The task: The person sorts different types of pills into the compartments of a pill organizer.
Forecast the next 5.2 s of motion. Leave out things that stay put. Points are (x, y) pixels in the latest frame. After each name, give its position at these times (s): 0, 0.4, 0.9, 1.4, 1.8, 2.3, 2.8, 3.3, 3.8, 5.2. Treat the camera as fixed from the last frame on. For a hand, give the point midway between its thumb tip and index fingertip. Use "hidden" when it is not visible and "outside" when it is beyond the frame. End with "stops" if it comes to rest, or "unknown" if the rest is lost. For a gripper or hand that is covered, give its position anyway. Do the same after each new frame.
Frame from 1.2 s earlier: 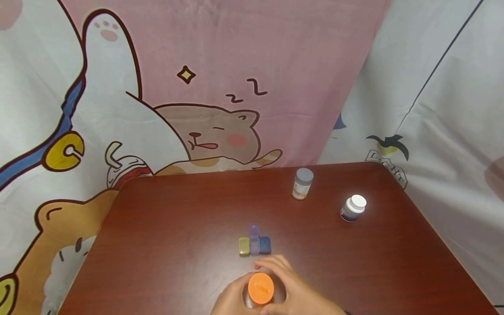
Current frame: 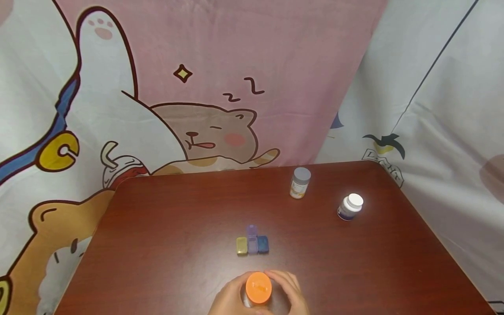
right hand: (260, 295) (256, 294) (253, 294) (253, 296) (254, 298) (256, 291) (262, 288) (261, 294) (251, 293) (250, 299)

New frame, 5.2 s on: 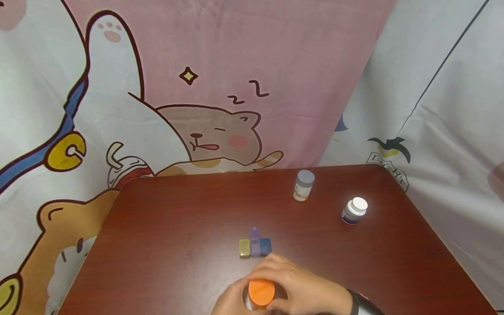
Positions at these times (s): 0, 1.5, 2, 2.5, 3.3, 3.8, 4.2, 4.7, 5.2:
orange pill bottle: (260, 297) (260, 294) (261, 294) (261, 294) (262, 294) (261, 294) (261, 293) (261, 293) (263, 287)
orange bottle cap: (261, 290) (320, 284) (326, 287) (331, 289) stops
left hand: (268, 298) (269, 301) (268, 302) (269, 301) (256, 299) (235, 246) (244, 240) (250, 246) (249, 249)
right hand: (252, 302) (316, 290) (323, 295) (328, 296) (319, 298) (275, 298) (257, 301) (254, 303) (258, 297)

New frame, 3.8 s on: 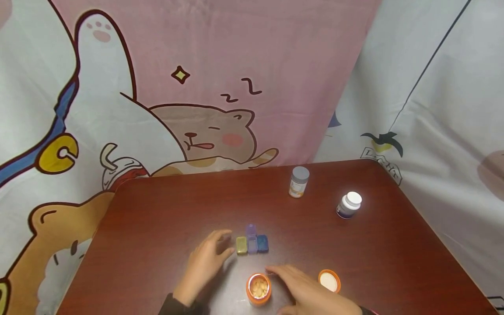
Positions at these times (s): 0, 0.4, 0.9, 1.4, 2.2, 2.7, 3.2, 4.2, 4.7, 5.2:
orange pill bottle: (258, 290) (257, 290) (257, 289) (260, 283) (274, 241) (270, 228) (269, 229) (264, 233) stops
left hand: (231, 244) (241, 238) (246, 243) stops
right hand: (272, 294) (254, 297) (251, 300) (255, 293) (271, 249) (265, 234) (264, 234) stops

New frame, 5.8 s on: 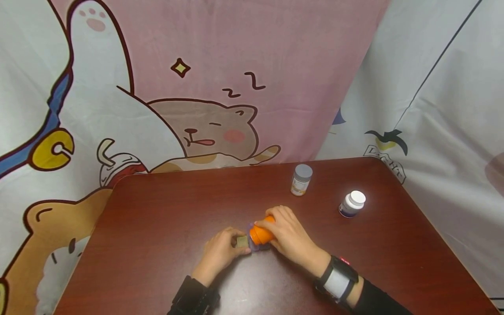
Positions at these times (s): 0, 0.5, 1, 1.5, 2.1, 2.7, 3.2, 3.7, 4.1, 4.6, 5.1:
orange pill bottle: (264, 232) (264, 232) (264, 232) (263, 232) (264, 232) (267, 231) (268, 230) (270, 230) (274, 233) (278, 238) (283, 248)
right hand: (262, 234) (261, 235) (261, 235) (260, 233) (262, 233) (264, 234) (266, 232) (268, 232) (272, 235) (276, 241) (279, 252)

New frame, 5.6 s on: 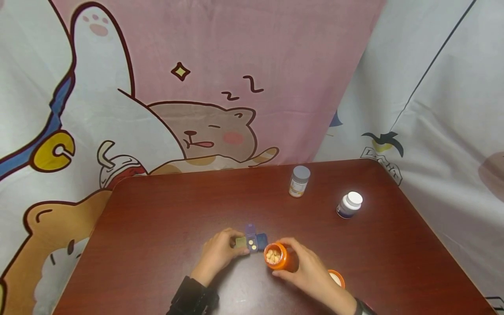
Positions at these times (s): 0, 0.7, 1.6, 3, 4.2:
orange pill bottle: (278, 256) (271, 267) (266, 275) stops
left hand: (245, 247) (245, 246) (245, 246) (235, 243) (261, 284)
right hand: (274, 263) (268, 273) (262, 281) (268, 286) (323, 287)

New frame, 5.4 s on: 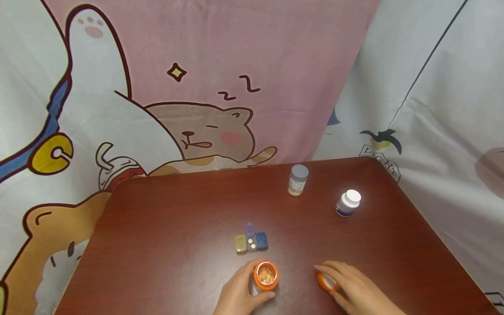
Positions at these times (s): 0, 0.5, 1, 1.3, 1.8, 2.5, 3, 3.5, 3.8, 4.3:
orange bottle cap: (328, 280) (316, 270) (297, 254) (281, 255) (268, 268) stops
right hand: (322, 286) (310, 280) (297, 261) (283, 265) (270, 278) (262, 278) (264, 278) (260, 276) (260, 275) (256, 278)

